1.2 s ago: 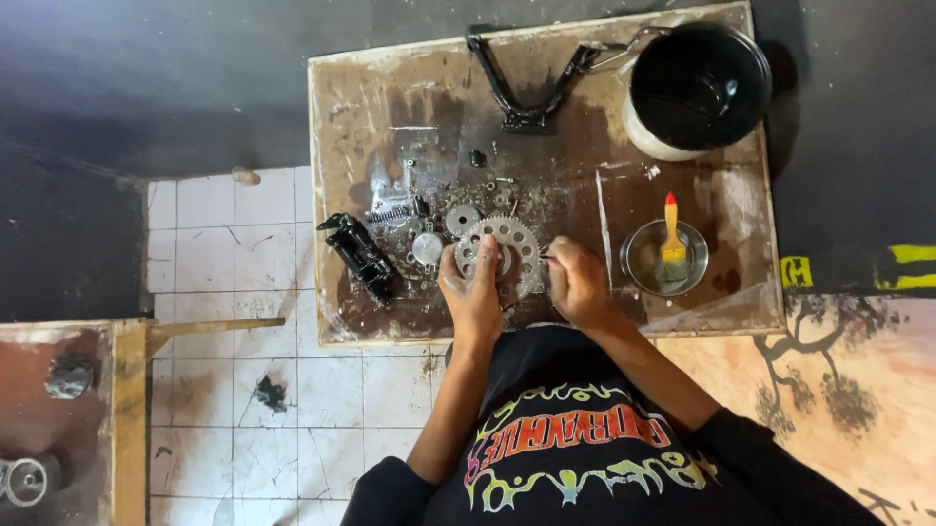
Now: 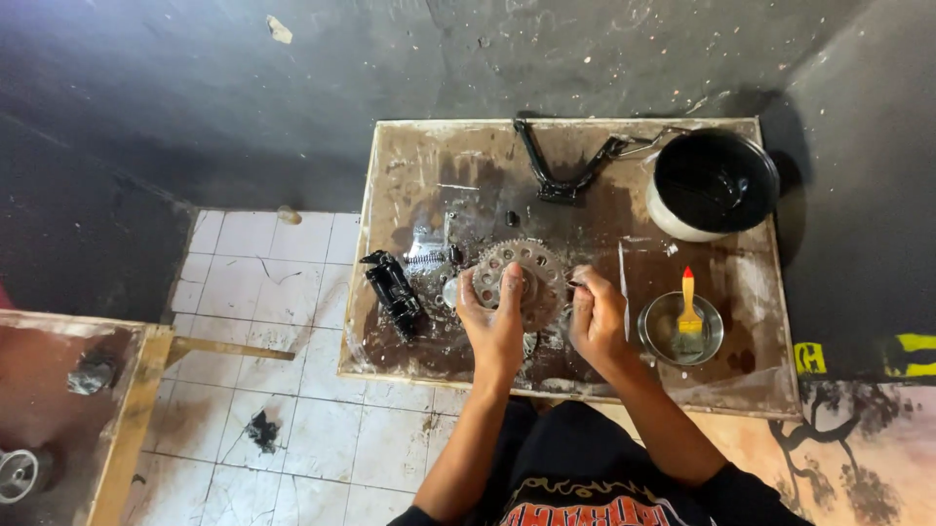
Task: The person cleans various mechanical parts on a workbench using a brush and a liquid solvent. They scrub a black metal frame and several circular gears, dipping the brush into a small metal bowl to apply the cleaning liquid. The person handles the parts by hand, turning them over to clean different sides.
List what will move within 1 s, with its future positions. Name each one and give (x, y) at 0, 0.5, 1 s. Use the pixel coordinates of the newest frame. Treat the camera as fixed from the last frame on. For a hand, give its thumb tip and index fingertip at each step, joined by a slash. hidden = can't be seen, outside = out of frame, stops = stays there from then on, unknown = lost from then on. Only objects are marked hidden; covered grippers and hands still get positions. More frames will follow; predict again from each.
large perforated metal gear: (519, 283) (502, 268) (499, 265)
left hand: (513, 269)/(503, 264) (497, 252)/(490, 247) (493, 246)/(493, 243)

